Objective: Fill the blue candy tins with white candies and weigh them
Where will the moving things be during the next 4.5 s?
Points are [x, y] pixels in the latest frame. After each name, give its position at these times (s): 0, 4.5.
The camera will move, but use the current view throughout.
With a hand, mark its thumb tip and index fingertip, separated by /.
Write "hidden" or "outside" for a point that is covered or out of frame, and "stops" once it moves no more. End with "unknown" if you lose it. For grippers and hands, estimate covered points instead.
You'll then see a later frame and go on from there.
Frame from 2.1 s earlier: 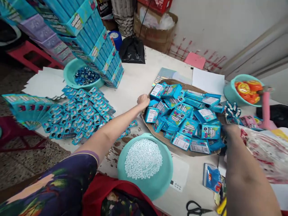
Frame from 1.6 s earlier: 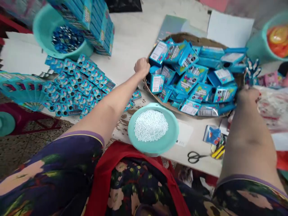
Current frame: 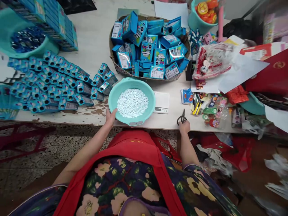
teal basin with white candies: [132, 102] outside
left hand: [117, 109]/[112, 106] outside

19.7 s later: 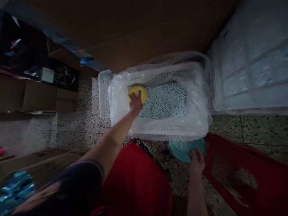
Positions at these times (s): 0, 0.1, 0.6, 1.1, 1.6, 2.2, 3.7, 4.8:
yellow scoop bowl: [138, 94] [144, 98] [139, 96] [167, 107] [169, 107] [151, 96] [185, 139] [168, 97]
left hand: [142, 104]/[137, 90] [150, 106]/[144, 94] [143, 105]/[138, 92] [170, 108]/[165, 100] [162, 105]/[164, 103] [141, 95]/[146, 95] [187, 151]/[183, 136] [169, 103]/[161, 94]
right hand: [192, 149]/[196, 148] [201, 144]/[207, 142] [190, 124]/[210, 119] [174, 179]/[180, 176] [164, 172]/[169, 171] [169, 191]/[173, 191] outside/[176, 215] unknown

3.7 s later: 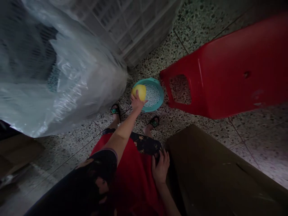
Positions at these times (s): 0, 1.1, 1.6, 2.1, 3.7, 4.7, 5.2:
yellow scoop bowl: [139, 92] [71, 59] hidden hidden [139, 100] [40, 99] [73, 89]
left hand: [147, 101]/[136, 91] [79, 66]/[63, 62] unknown

